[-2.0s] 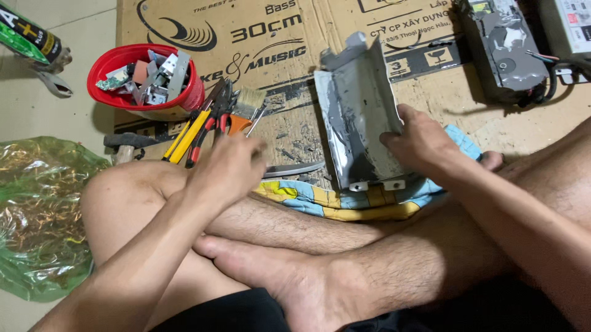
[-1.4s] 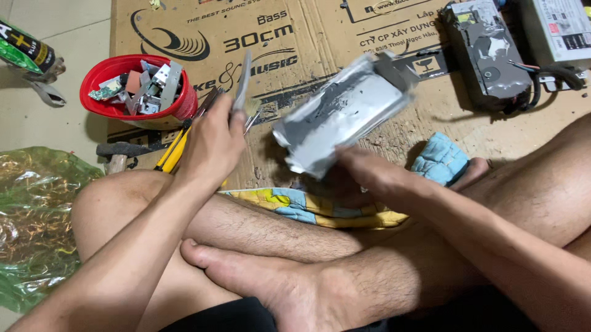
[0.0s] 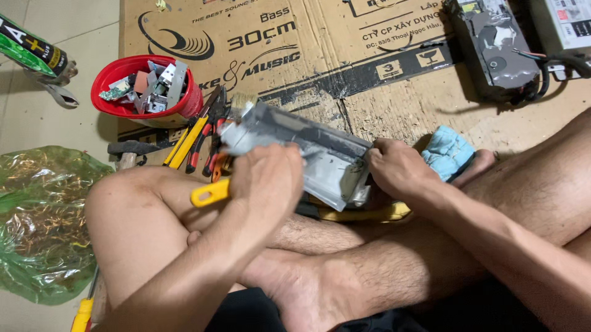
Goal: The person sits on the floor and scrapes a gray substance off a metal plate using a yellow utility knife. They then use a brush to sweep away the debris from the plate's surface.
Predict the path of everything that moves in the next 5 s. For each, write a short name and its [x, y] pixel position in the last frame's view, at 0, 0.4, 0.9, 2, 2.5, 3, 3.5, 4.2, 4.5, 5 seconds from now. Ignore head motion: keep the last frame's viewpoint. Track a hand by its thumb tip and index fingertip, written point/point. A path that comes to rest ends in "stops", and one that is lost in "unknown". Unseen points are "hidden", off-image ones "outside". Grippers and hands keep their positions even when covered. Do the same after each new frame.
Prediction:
bent gray metal plate: [305, 155] [307, 131] [306, 133] [308, 133] [304, 131] [304, 132] [305, 130] stops
yellow-handled knife: [242, 184] [260, 180] [262, 175] [261, 177] [268, 170] [281, 194] [269, 169] [270, 180] [270, 173] [260, 165]
left hand: [284, 173]/[286, 175] [300, 170]/[307, 169] [300, 167]/[303, 169] [294, 166]/[297, 167] [300, 162]/[302, 163] [313, 186]/[317, 186] [303, 163]/[306, 168] [310, 164]/[309, 167] [307, 162]/[306, 166] [304, 158]/[293, 151]
right hand: [366, 157]/[364, 168] [361, 161]/[362, 154] [357, 170]/[356, 160] [371, 167]/[364, 157] [370, 171]/[366, 153] [367, 169]/[364, 152] [361, 172]/[352, 159] [367, 162]/[363, 152] [359, 165]/[356, 155] [368, 166]/[357, 160]

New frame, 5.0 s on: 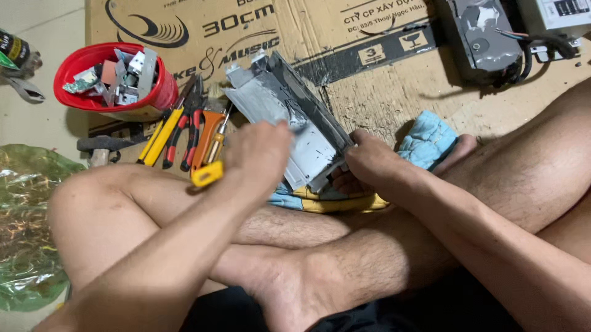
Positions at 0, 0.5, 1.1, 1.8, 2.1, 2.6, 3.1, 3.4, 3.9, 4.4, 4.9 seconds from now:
bent gray metal plate: [287, 118] [286, 122] [285, 118] [287, 115] [284, 117] [299, 63] [365, 76] [370, 90] [372, 94] [368, 99] [347, 113]
yellow-handled knife: [240, 159] [231, 164] [230, 146] [237, 145] [240, 173] [198, 167] [225, 167] [242, 143] [248, 160] [252, 167] [250, 147]
left hand: [286, 150]/[275, 143] [271, 151]/[272, 159] [265, 134]/[268, 139] [274, 136]/[274, 143] [288, 154]/[289, 159] [255, 138]/[246, 140] [274, 138]/[263, 148] [287, 127]/[272, 130] [299, 135]/[289, 151] [303, 142]/[287, 155] [277, 143]/[278, 137]
right hand: [352, 155]/[341, 150] [348, 153]/[346, 141] [332, 154]/[344, 145] [320, 165]/[346, 146] [319, 155]/[348, 140] [310, 88]/[319, 85] [318, 117]/[324, 132] [331, 122]/[324, 129] [333, 123]/[321, 129] [404, 55]/[416, 73] [402, 100]/[398, 109]

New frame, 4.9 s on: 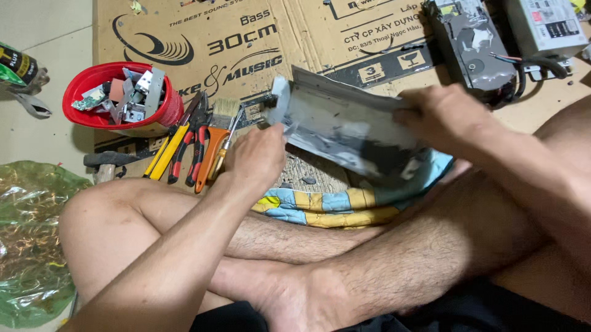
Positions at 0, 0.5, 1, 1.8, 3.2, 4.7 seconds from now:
bent gray metal plate: [349, 127] [325, 128] [325, 128] [323, 130] [313, 133] [312, 133]
yellow-handled knife: [254, 159] [226, 173] [226, 174] [229, 178] [200, 158] [192, 132]
left hand: [280, 155]/[281, 149] [270, 154]/[265, 161] [277, 156]/[268, 166] [278, 160]/[269, 171] [245, 140]/[239, 150] [237, 123]/[234, 130]
right hand: [403, 115]/[399, 123] [381, 128]/[385, 131] [381, 129]/[381, 132] [377, 132]/[378, 132] [376, 143]/[380, 146] [375, 142]/[380, 143]

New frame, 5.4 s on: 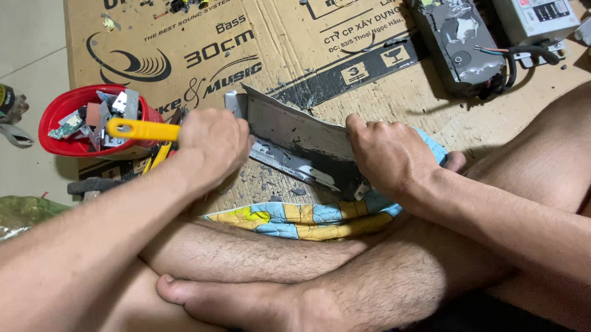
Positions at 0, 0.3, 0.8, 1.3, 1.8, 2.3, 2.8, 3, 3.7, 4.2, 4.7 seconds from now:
yellow-handled knife: [180, 133] [175, 134] [172, 140] [171, 142] [179, 162] [188, 186] [184, 180] [191, 187] [208, 197] [183, 177] [212, 212]
left hand: [244, 138]/[226, 147] [245, 142]/[224, 150] [236, 136]/[216, 142] [234, 145]/[217, 153] [253, 148]/[230, 153] [255, 164]/[238, 175] [250, 156]/[230, 173] [260, 158]/[242, 170] [269, 166]/[253, 178] [250, 156]/[231, 169] [281, 175]/[264, 185]

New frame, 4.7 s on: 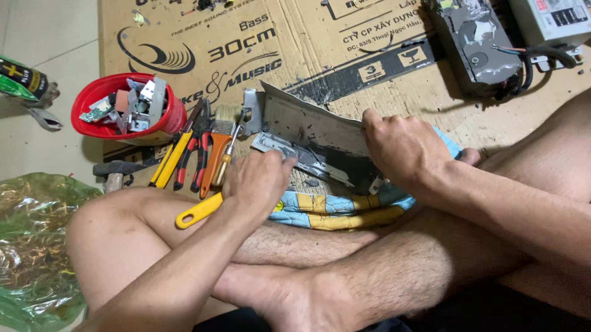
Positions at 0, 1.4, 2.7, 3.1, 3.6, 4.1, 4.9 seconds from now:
bent gray metal plate: [314, 138] [328, 117] [359, 123] [356, 124] [353, 124] [352, 125] [354, 134]
yellow-handled knife: [229, 196] [211, 180] [233, 171] stops
left hand: [297, 164]/[279, 175] [279, 157]/[273, 170] [349, 160]/[344, 146] [347, 142]/[339, 127] [356, 153]/[332, 133] [342, 159]/[334, 136] [335, 129]/[327, 110]
right hand: [375, 138]/[382, 139] [387, 132]/[392, 132] [375, 147]/[384, 140] [374, 147]/[385, 140] [370, 149]/[383, 141] [370, 152]/[381, 142] [372, 154]/[381, 143]

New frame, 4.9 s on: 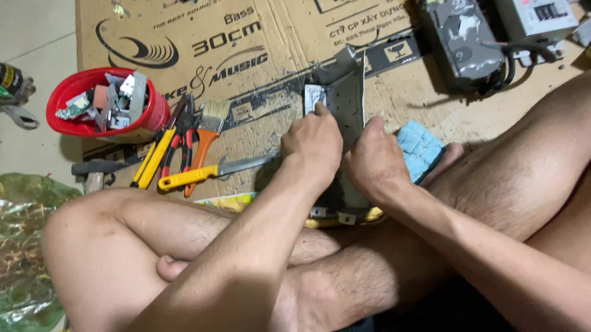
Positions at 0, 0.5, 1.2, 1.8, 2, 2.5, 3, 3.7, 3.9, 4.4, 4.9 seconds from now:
bent gray metal plate: [340, 131] [337, 127] [338, 131] [338, 138] [337, 133] [335, 130] [321, 144] [322, 146] [325, 146] [318, 140] [321, 146]
left hand: [321, 126]/[313, 106] [325, 166]/[318, 137] [327, 136]/[319, 116] [329, 119]/[321, 115] [336, 137]/[328, 141] [339, 126]/[327, 132] [310, 151]/[308, 146] [309, 153]/[315, 146] [305, 157]/[318, 159] [308, 154]/[313, 142] [305, 149]/[320, 148]
right hand: [358, 151]/[367, 140] [359, 152]/[366, 140] [358, 149]/[367, 141] [355, 152]/[367, 140] [358, 153]/[368, 142] [357, 156]/[366, 146] [313, 170]/[330, 180] [378, 114]/[389, 111] [374, 114]/[379, 89] [371, 104]/[369, 107] [377, 109]/[371, 116]

